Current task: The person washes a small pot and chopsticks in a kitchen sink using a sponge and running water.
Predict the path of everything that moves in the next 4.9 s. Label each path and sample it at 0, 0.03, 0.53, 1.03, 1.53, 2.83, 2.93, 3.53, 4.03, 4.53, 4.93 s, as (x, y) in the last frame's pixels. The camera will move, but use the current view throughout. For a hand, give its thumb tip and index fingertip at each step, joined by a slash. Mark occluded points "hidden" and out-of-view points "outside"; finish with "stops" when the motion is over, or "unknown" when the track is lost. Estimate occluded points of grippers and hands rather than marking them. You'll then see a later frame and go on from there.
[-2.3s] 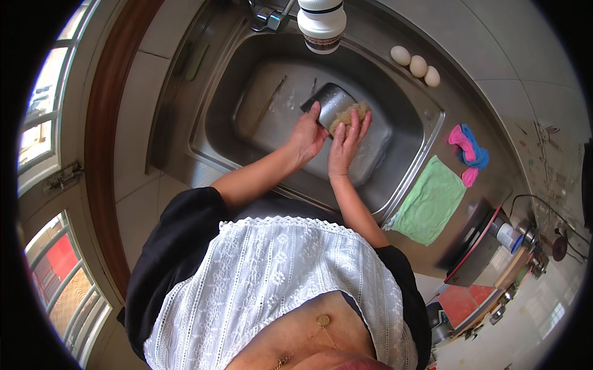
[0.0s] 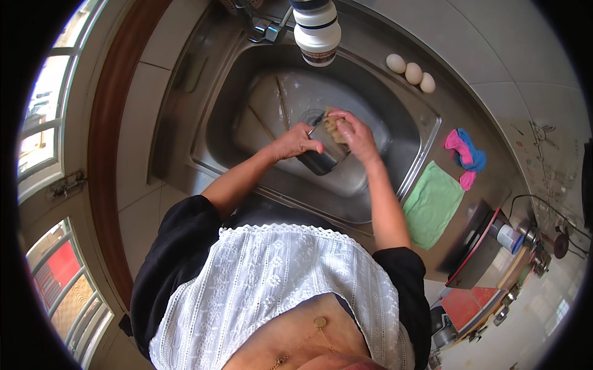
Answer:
small steel pot: (322, 151) (324, 151) (337, 126) (327, 127) (329, 136) (335, 154) (335, 150) (329, 136) (277, 106) (298, 104) (303, 105)
tan sponge: (335, 126) (338, 126) (358, 146) (343, 119) (362, 141) (374, 153) (372, 152) (356, 160) (344, 126) (314, 124) hidden
left hand: (326, 148)/(321, 147) (327, 151)/(322, 150) (307, 111)/(324, 113) (333, 132)/(338, 138) (304, 112)/(324, 119) (314, 132)/(321, 128) (319, 124)/(324, 120) (311, 142)/(313, 125) (260, 111)/(253, 87) (282, 109)/(293, 82) (285, 111)/(301, 82)
right hand: (338, 125)/(333, 118) (342, 123)/(335, 117) (368, 144)/(364, 133) (339, 135)/(344, 121) (366, 141)/(360, 134) (376, 146)/(373, 140) (373, 145)/(372, 141) (360, 164)/(360, 154) (331, 143)/(335, 126) (318, 139)/(321, 122) (307, 120)/(302, 115)

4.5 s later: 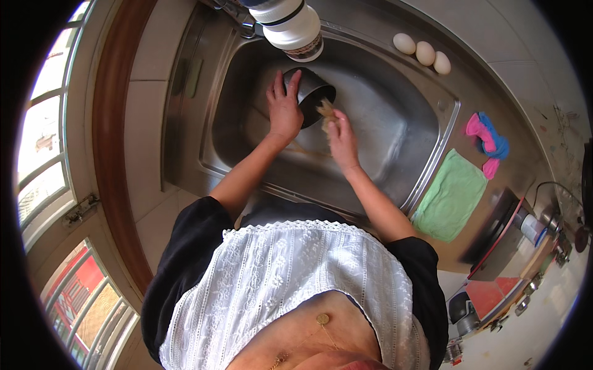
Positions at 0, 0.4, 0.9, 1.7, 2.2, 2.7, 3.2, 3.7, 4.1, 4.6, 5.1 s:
small steel pot: (308, 95) (313, 95) (318, 94) (315, 97) (322, 99) (326, 100) (323, 98) (324, 102) stops
left hand: (292, 102)/(300, 73) (295, 103)/(308, 72) (297, 107)/(300, 74) (296, 107)/(287, 79) (308, 114)/(294, 82) (305, 111)/(297, 77) (303, 112)/(298, 75) (303, 113)/(295, 77) (309, 120)/(296, 97) (311, 119)/(298, 96) (311, 114)/(297, 90)
right hand: (333, 129)/(335, 111) (321, 110)/(315, 105) (284, 125)/(285, 107) (300, 125)/(300, 110) (295, 130)/(299, 105) (321, 128)/(320, 112) (334, 119)/(331, 110) (334, 124)/(332, 115) (319, 131)/(311, 113) (309, 123)/(306, 107) (305, 127)/(307, 104)

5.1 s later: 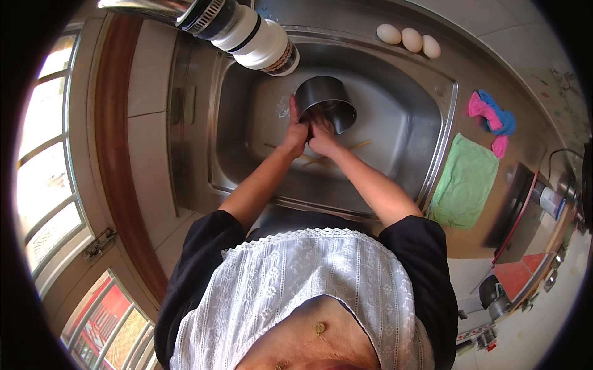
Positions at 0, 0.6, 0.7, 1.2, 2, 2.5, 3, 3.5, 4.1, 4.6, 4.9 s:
small steel pot: (325, 105) (325, 107) (321, 110) (320, 116) (327, 120) (332, 119) (331, 119) (328, 122) (308, 138) (311, 118) (284, 110)
tan sponge: hidden hidden hidden (320, 102) (321, 108) (325, 105) hidden hidden hidden (350, 105) (354, 99)
left hand: (311, 122)/(293, 100) (314, 127)/(295, 106) (301, 123)/(284, 92) (307, 133)/(286, 108) (312, 135)/(295, 112) (316, 136)/(302, 112) (318, 138)/(302, 114) (314, 135)/(289, 116) (265, 126)/(272, 123) (266, 108)/(279, 104) (289, 120)/(287, 119)
right hand: (308, 135)/(305, 112) (310, 138)/(306, 117) (323, 137)/(316, 121) (320, 119)/(319, 105) (321, 117)/(318, 117) (324, 112)/(321, 107) (320, 113)/(317, 106) (312, 120)/(301, 123) (323, 111)/(309, 119) (344, 107)/(348, 106) (358, 136)/(352, 130)

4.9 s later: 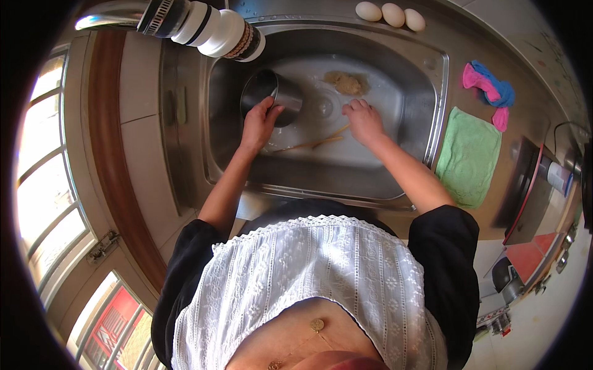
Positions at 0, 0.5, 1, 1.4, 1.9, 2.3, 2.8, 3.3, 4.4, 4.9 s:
small steel pot: (271, 99) (262, 89) stops
tan sponge: (347, 83) (347, 83) (347, 83) (340, 84) (356, 101) (355, 105) (333, 120) (327, 127) (332, 125) (370, 109)
pair of wooden chopsticks: (312, 143) (328, 134) (335, 134) (320, 119) (313, 125) (314, 133) (339, 117) (333, 114) (323, 108) (314, 121)
left hand: (280, 110)/(277, 109) (305, 151)/(308, 139) (330, 158)/(330, 154) (311, 133)/(303, 115) (317, 134)/(313, 135) (320, 146)/(322, 150) (341, 132)/(338, 143) (335, 136)/(334, 140) (330, 123)/(331, 128) (306, 144)/(305, 152)
right hand: (352, 120)/(346, 115) (359, 135)/(357, 130) (344, 136)/(345, 133) (349, 104)/(341, 86) (352, 113)/(353, 91) (353, 108)/(351, 104) (323, 118)/(330, 113) (326, 118)/(328, 114) (325, 119)/(325, 118) (359, 100)/(363, 93)

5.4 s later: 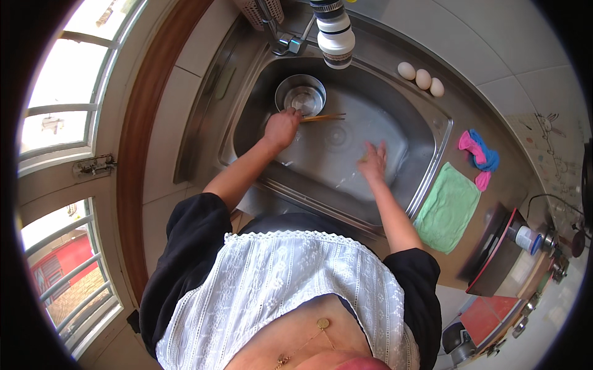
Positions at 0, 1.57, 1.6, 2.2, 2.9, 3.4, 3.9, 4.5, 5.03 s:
small steel pot: (300, 98) (359, 142) (359, 141) (348, 154) (350, 147) (335, 131) (343, 138) (352, 141) (379, 160)
tan sponge: (369, 164) hidden hidden (365, 151) (383, 163) (389, 142) (340, 143) (354, 144) (375, 155)
pair of wooden chopsticks: (313, 118) (317, 130) (320, 130) (339, 130) (310, 117) (340, 173) (337, 179) (343, 140) (365, 168)
left hand: (296, 124)/(298, 116) (335, 143)/(330, 145) (336, 143)/(331, 146) (340, 160)/(331, 156) (321, 138)/(315, 143) (318, 156)/(321, 154) (320, 161)/(324, 158) (313, 155)/(323, 138) (321, 132)/(323, 127)
right hand: (363, 159)/(368, 143) (382, 151)/(372, 144) (382, 153)/(372, 145) (372, 133)/(366, 126) (392, 151)/(387, 147) (403, 142)/(399, 123) (362, 149)/(362, 150) (367, 155)/(374, 143) (386, 182)/(385, 181)

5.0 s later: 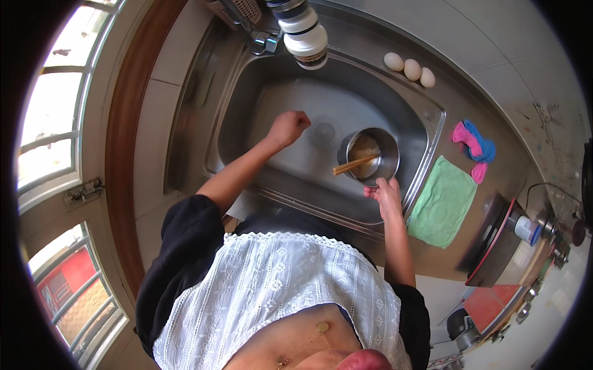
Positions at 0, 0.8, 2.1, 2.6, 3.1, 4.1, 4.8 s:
small steel pot: (370, 156) (369, 170) (366, 167) (354, 162) (359, 168) (363, 164) (367, 164)
tan sponge: (365, 152) (360, 168) (359, 174) (356, 166) (350, 177) (355, 169) (360, 166)
pair of wooden chopsticks: (356, 164) (359, 179) (351, 174) (335, 170) (349, 173) (347, 171) (353, 167)
round metal sink stopper: (323, 132) (330, 132) (271, 157) (269, 158) (278, 158) stops
left hand: (309, 130)/(311, 124) (333, 136)/(334, 132) (273, 160)/(270, 151) (270, 158)/(270, 153) (279, 163)/(277, 157) (276, 162)/(276, 157) (275, 161)/(275, 152)
right hand: (379, 178)/(377, 176) (378, 193)/(376, 193) (372, 191)/(371, 190) (363, 184)/(362, 188) (371, 188)/(369, 182) (370, 187)/(369, 180) (374, 186)/(374, 182)

